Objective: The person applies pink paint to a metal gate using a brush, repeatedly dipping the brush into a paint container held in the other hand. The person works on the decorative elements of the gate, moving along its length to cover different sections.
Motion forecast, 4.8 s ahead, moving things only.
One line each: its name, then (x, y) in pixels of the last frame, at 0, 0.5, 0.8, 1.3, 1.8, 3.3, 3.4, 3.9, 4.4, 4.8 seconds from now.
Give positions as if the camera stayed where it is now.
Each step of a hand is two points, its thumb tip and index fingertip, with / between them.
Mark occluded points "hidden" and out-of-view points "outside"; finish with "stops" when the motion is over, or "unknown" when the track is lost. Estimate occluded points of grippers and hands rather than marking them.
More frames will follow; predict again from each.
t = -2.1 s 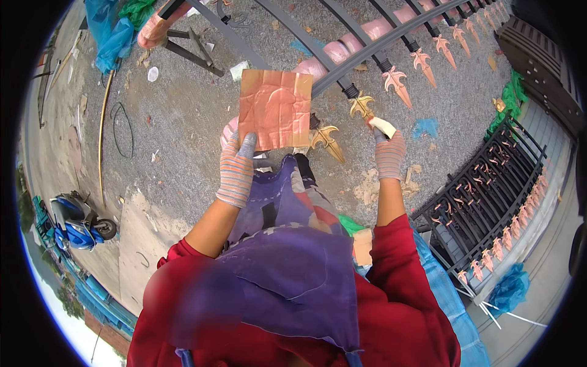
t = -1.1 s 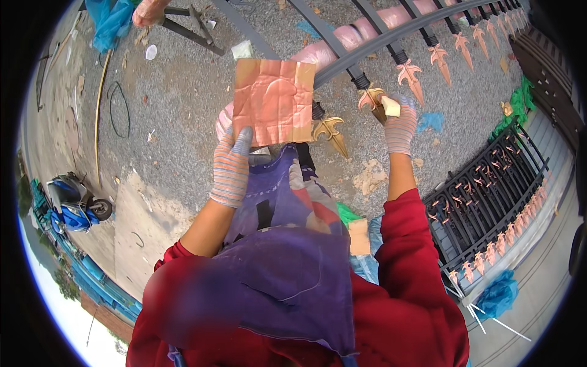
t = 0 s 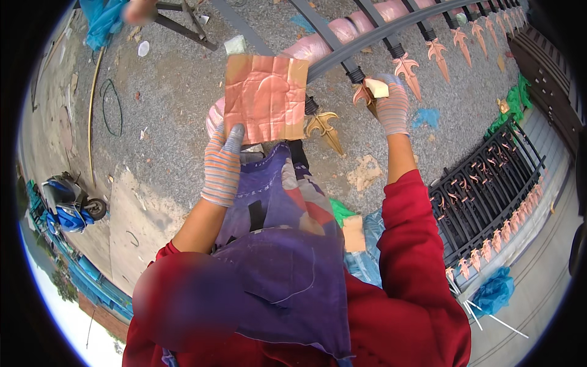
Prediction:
small paintbrush with cream handle: (374, 87) (378, 83) (361, 99) (377, 97) (368, 101) (394, 126) (384, 111) (374, 104) (371, 106) (389, 122)
right hand: (379, 90)/(377, 78) (380, 87)/(379, 76) (361, 99)/(360, 88) (373, 99)/(377, 89) (372, 111)/(374, 98) (393, 128)/(399, 126) (384, 121)/(391, 116) (374, 113)/(379, 103) (375, 114)/(378, 104) (388, 126)/(394, 121)

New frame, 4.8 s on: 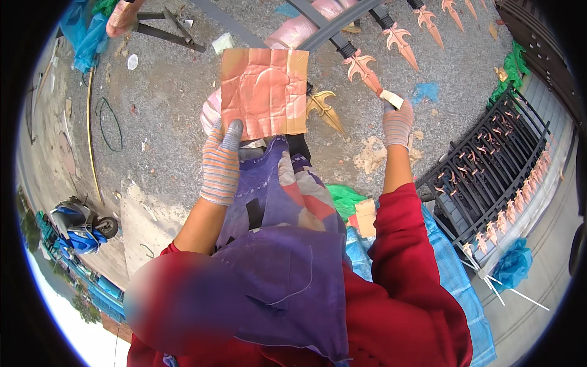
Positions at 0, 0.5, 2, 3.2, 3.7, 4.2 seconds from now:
paint-covered cardboard square: (264, 93) (261, 95) (278, 95) (278, 90) (273, 92) (266, 96)
small paintbrush with cream handle: (390, 98) (370, 75) (318, 113) (391, 64) (358, 82) (363, 95)
left hand: (238, 122)/(240, 116) (239, 125)/(239, 124) (253, 132)/(255, 122) (250, 127)/(247, 118) (247, 124)/(247, 118) (240, 127)/(241, 123)
right hand: (390, 102)/(395, 96) (371, 83)/(378, 77) (315, 124)/(314, 111) (385, 66)/(388, 59) (363, 85)/(362, 73) (364, 98)/(365, 87)

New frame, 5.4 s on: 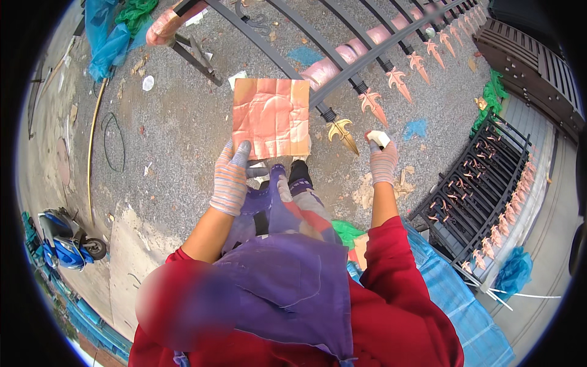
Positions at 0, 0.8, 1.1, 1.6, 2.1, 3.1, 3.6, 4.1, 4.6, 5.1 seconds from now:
paint-covered cardboard square: (271, 117) (197, 102) (200, 103) (223, 109) (236, 131) (230, 145) (235, 147) (231, 147) stops
small paintbrush with cream handle: (377, 139) (296, 105) (261, 104) (277, 107) (364, 151) (344, 136) (334, 136) (344, 129) (345, 127) (354, 119)
left hand: (248, 142)/(248, 138) (178, 159)/(191, 134) (186, 161)/(196, 139) (203, 162)/(213, 146) (214, 165)/(212, 155) (210, 176)/(210, 178) (213, 177)/(211, 177) (210, 177)/(212, 178) stops
right hand: (370, 139)/(378, 139) (278, 118)/(290, 91) (251, 111)/(257, 88) (285, 122)/(273, 97) (359, 154)/(365, 145) (346, 141)/(345, 131) (341, 140)/(336, 127) (349, 132)/(346, 120) (349, 127)/(345, 117) (357, 122)/(352, 112)

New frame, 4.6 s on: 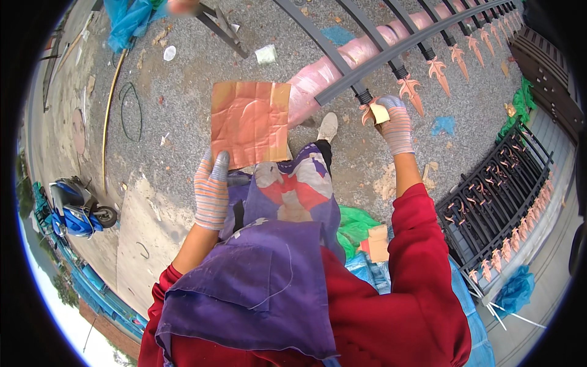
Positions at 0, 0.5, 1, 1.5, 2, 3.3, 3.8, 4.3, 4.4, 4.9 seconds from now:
paint-covered cardboard square: (250, 123) (250, 122) (253, 123) (251, 124) (257, 123) (257, 127) (260, 126) (265, 129) (273, 128) (281, 128)
small paintbrush with cream handle: (378, 112) (387, 105) (393, 111) (378, 111) (377, 107) (386, 132) (394, 134) (396, 121) (386, 118) (403, 154)
left hand: (224, 152)/(227, 158) (223, 154)/(225, 160) (225, 152)/(228, 159) (223, 154)/(227, 155) (227, 153)/(227, 155) (229, 158)/(228, 159) (231, 157)/(230, 159) (235, 156)/(234, 159) (240, 154)/(238, 159) (250, 152)/(251, 153)
right hand: (382, 113)/(379, 102) (390, 109)/(387, 97) (393, 115)/(391, 104) (383, 114)/(383, 105) (383, 111)/(384, 103) (384, 137)/(393, 133) (390, 139)/(399, 138) (393, 128)/(399, 125) (389, 126)/(397, 123) (398, 152)/(405, 155)

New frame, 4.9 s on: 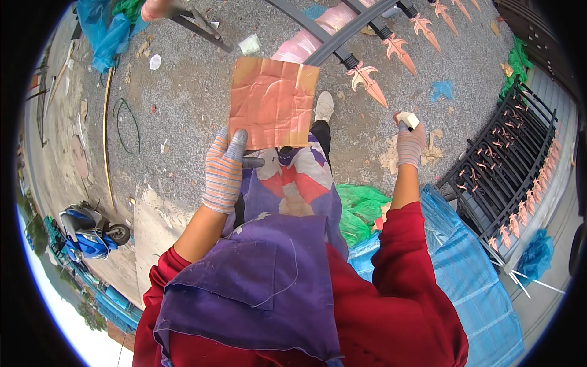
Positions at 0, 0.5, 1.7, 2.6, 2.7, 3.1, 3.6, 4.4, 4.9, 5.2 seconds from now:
paint-covered cardboard square: (272, 104) (291, 97) (280, 99) (271, 101) (268, 101) (271, 103) (265, 102) (265, 101) (260, 101) (266, 99)
small paintbrush with cream handle: (406, 119) (339, 121) (376, 86) (373, 93) (372, 80) (388, 91) (389, 99) (403, 110) (399, 112) (390, 103)
left hand: (243, 133)/(245, 135) (265, 128)/(267, 116) (252, 126)/(255, 126) (245, 128)/(246, 137) (245, 129)/(245, 137) (245, 130)/(248, 133) (240, 131)/(242, 130) (238, 131)/(241, 131) stops
right hand: (401, 118)/(409, 120) (341, 132)/(347, 115) (377, 89)/(381, 84) (366, 94)/(373, 86) (367, 88)/(375, 80) (380, 94)/(389, 91) (387, 107)/(394, 102) (395, 108)/(404, 107) (393, 113)/(402, 110) (388, 108)/(397, 106)

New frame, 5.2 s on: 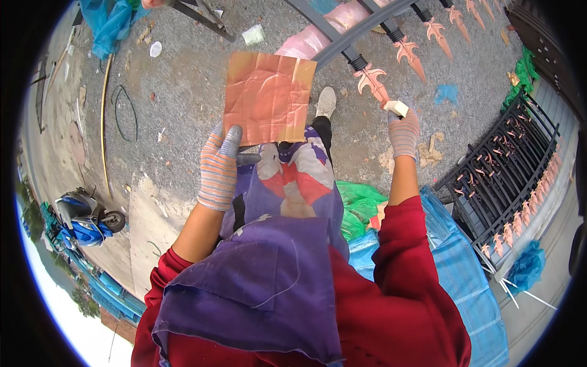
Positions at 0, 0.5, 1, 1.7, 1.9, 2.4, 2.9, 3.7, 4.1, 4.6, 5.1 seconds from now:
paint-covered cardboard square: (268, 98) (264, 96) (255, 100) (232, 90) (248, 88) (275, 75) (294, 55) (313, 36) (329, 35) (307, 52) (316, 47)
small paintbrush with cream handle: (395, 107) (396, 76) (371, 82) (377, 106) (364, 98) (411, 58) (415, 63) (432, 94) (431, 36) (446, 36) (435, 33)
left hand: (237, 128)/(237, 134) (233, 125)/(236, 132) (230, 132)/(228, 135) (205, 127)/(211, 117) (212, 125)/(217, 114) (240, 113)/(238, 106) (263, 93)/(261, 91) (286, 66)/(280, 68) (302, 63)/(297, 64) (282, 85)/(276, 85) (291, 77)/(289, 83)
right hand: (393, 112)/(402, 111) (393, 80)/(398, 74) (375, 85)/(379, 78) (375, 110)/(383, 102) (366, 101)/(375, 93) (406, 63)/(415, 62) (413, 70)/(418, 63) (429, 96)/(435, 95) (433, 40)/(439, 36) (442, 39)/(445, 36) (441, 39)/(444, 35)

